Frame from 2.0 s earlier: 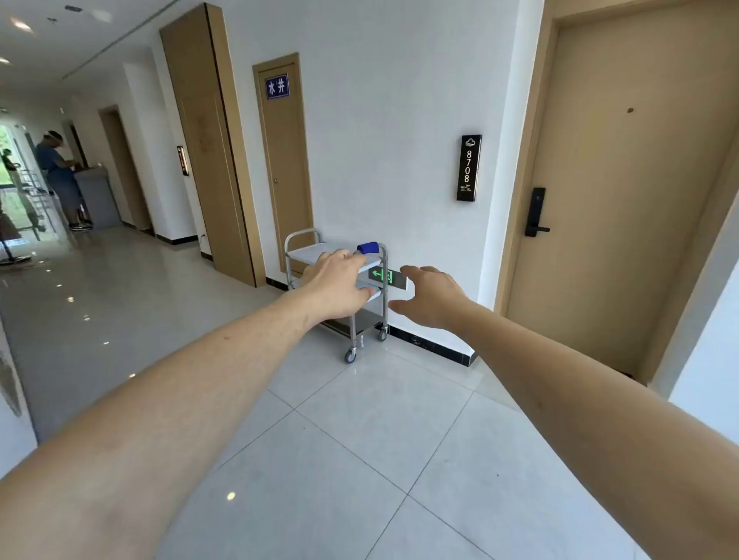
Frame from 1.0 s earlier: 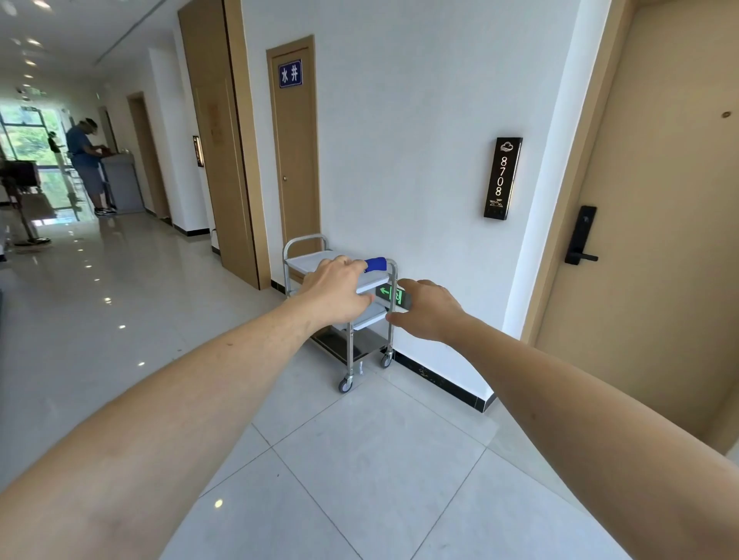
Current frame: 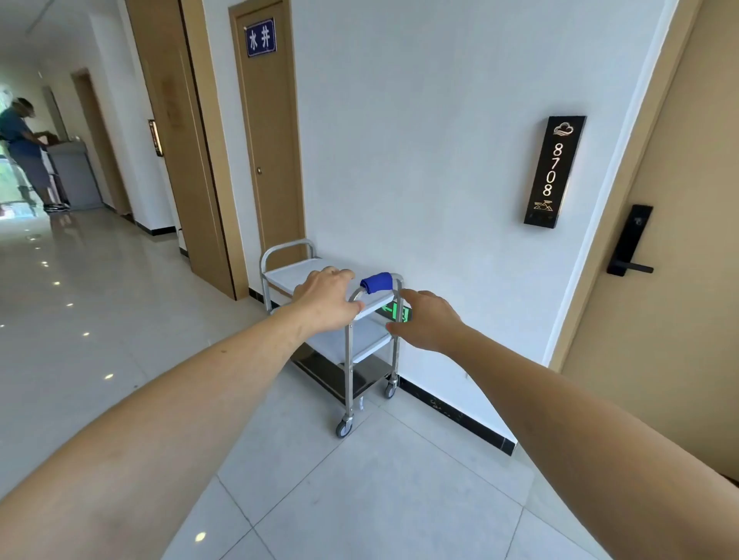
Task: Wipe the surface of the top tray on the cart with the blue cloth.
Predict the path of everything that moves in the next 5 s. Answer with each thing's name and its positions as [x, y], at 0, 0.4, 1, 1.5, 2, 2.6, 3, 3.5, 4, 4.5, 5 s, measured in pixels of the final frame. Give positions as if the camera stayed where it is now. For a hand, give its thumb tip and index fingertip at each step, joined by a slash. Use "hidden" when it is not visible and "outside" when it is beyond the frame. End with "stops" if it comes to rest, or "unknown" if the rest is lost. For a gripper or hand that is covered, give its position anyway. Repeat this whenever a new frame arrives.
blue cloth: [376, 283] [376, 283] [376, 283] [376, 283] [375, 281] [381, 296] [383, 293] [361, 289] [346, 310] [345, 312] [337, 315]
left hand: [362, 301]/[351, 273] [391, 270]/[380, 252] [370, 251]/[363, 238] [352, 250]/[349, 242] [354, 262]/[350, 257] [360, 272]/[358, 269] [354, 273]/[358, 271] [336, 270]/[342, 269] [333, 275]/[340, 275] [329, 292]/[334, 291] [325, 294]/[332, 293]
right hand: [389, 324]/[400, 295] [405, 280]/[410, 262] [380, 266]/[387, 256] [363, 262]/[372, 258] [368, 268]/[375, 270] [366, 283]/[378, 276] [374, 279]/[381, 274] [352, 273]/[361, 269] [332, 295]/[344, 294] [333, 292]/[347, 297] [324, 296]/[337, 300]

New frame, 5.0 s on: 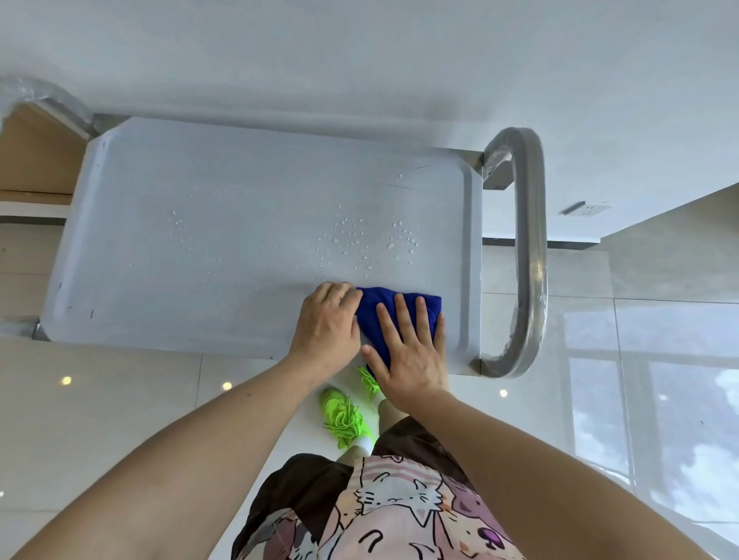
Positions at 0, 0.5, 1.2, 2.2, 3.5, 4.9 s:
blue cloth: [398, 326] [418, 263] [410, 171] [396, 308] [399, 304] [365, 178]
left hand: [349, 319]/[353, 294] [373, 317]/[358, 274] [370, 318]/[356, 278] [329, 318]/[327, 295] [283, 309]/[290, 285] [306, 223]/[301, 192]
right hand: [367, 343]/[384, 306] [378, 274]/[405, 237] [376, 168]/[400, 140] [378, 308]/[389, 279] [339, 309]/[366, 273] [323, 159]/[340, 131]

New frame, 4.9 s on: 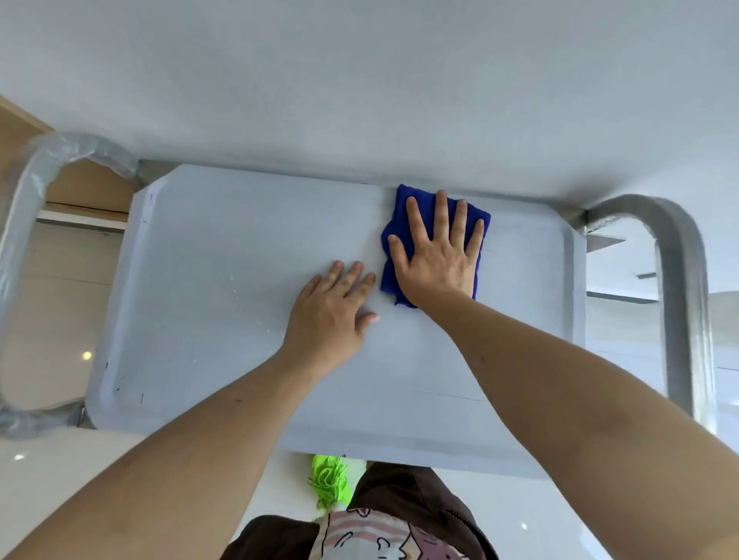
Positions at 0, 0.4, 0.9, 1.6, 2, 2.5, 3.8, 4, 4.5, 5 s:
blue cloth: [434, 246] [436, 281] [404, 399] [311, 418] [320, 357] [325, 253] [226, 421] [195, 422] [224, 347] [233, 268]
left hand: [371, 312]/[366, 271] [371, 314]/[367, 272] [373, 310]/[369, 269] [243, 320]/[239, 284] [242, 323]/[229, 280] [249, 318]/[228, 284] [167, 320]/[150, 283] [134, 328]/[119, 287] [154, 311]/[137, 268] [156, 314]/[140, 268]
right hand: [397, 237]/[417, 201] [399, 270]/[422, 235] [368, 382]/[397, 345] [265, 415]/[289, 366] [275, 347]/[300, 302] [280, 247]/[305, 209] [175, 420]/[208, 371] [141, 422]/[169, 369] [176, 340]/[203, 295] [184, 261]/[213, 222]

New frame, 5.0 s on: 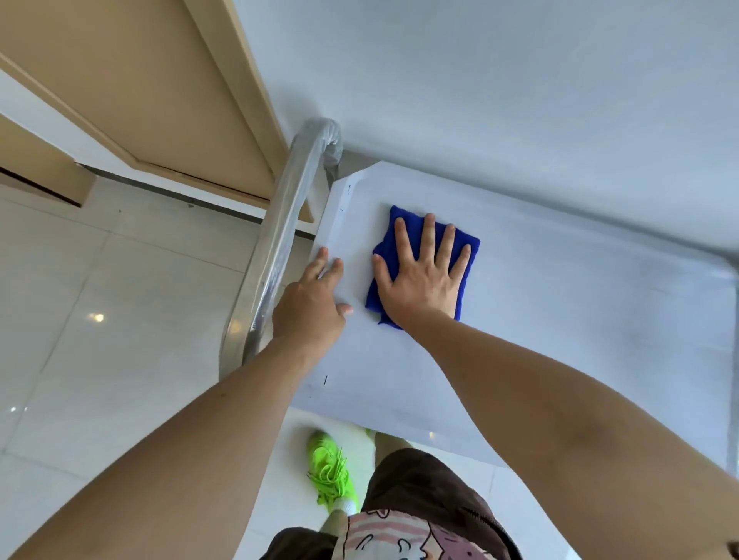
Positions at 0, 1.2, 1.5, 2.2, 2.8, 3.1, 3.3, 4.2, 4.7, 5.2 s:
blue cloth: [423, 269] [356, 295] [353, 347] [346, 385] [382, 252] [384, 234] [400, 239] [583, 288] [698, 325] [715, 382]
left hand: [346, 302]/[337, 254] [344, 428]/[334, 375] [307, 439]/[314, 399] [299, 399]/[313, 375] [363, 332]/[331, 283] [406, 366]/[348, 286] [397, 357]/[359, 283] [586, 381]/[550, 323] [598, 402]/[580, 336] [600, 402]/[577, 336]
right hand: [380, 255]/[406, 222] [314, 288]/[331, 248] [311, 340]/[327, 297] [303, 393]/[314, 338] [343, 235]/[361, 202] [348, 216]/[366, 184] [365, 223]/[383, 190] [559, 271]/[570, 238] [676, 302]/[690, 273] [690, 356]/[714, 332]

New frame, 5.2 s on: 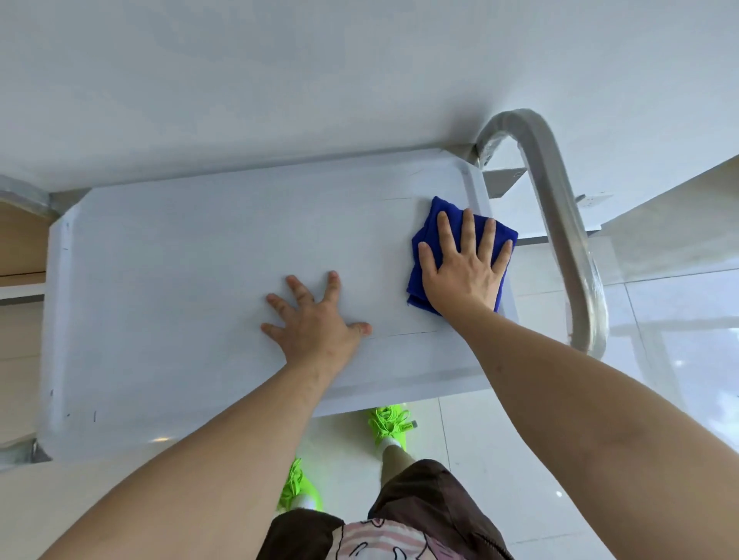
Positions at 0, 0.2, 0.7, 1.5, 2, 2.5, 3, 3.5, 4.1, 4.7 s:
blue cloth: [461, 257] [433, 285] [306, 307] [115, 333] [63, 362] [96, 401] [243, 391] [420, 376] [476, 361] [457, 413]
left hand: [370, 320]/[330, 270] [358, 314]/[330, 278] [228, 346]/[219, 326] [111, 452]/[79, 443] [82, 463]/[57, 470] [80, 485]/[39, 475] [186, 455]/[157, 421] [370, 421]/[353, 383] [402, 410]/[380, 365] [379, 429]/[364, 388]
right hand: [426, 245]/[447, 215] [392, 276]/[414, 241] [258, 309]/[274, 268] [53, 351]/[80, 301] outside/[31, 325] [35, 420]/[53, 366] [192, 402]/[207, 349] [374, 374]/[396, 324] [427, 363]/[454, 310] [446, 429]/[442, 397]

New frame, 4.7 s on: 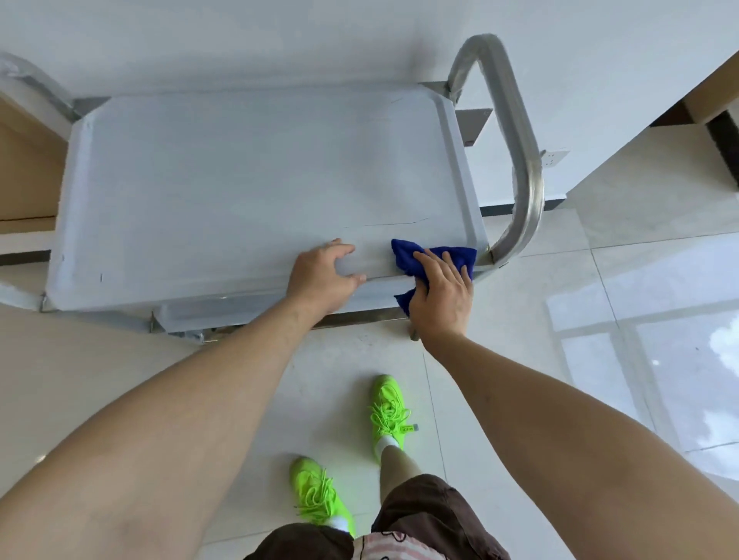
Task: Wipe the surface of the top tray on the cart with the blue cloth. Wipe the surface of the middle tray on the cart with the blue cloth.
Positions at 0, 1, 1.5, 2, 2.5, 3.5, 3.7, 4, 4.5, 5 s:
blue cloth: [431, 268] [405, 297] [406, 279] [405, 241] [394, 192] [404, 246] [406, 271] [394, 290] [347, 297] [350, 258]
left hand: [364, 274]/[351, 247] [348, 331]/[340, 319] [374, 276]/[362, 255] [375, 275]/[361, 254] [371, 276]/[361, 255] [372, 277]/[360, 261] [370, 278]/[358, 272] [343, 284]/[337, 278] [305, 292]/[301, 285] [312, 286]/[307, 282]
right hand: [422, 281]/[418, 257] [415, 313]/[411, 287] [380, 277]/[394, 250] [377, 237]/[391, 213] [370, 191]/[382, 173] [378, 245]/[390, 222] [377, 268]/[391, 243] [369, 287]/[382, 264] [318, 295]/[327, 270] [322, 256]/[331, 234]

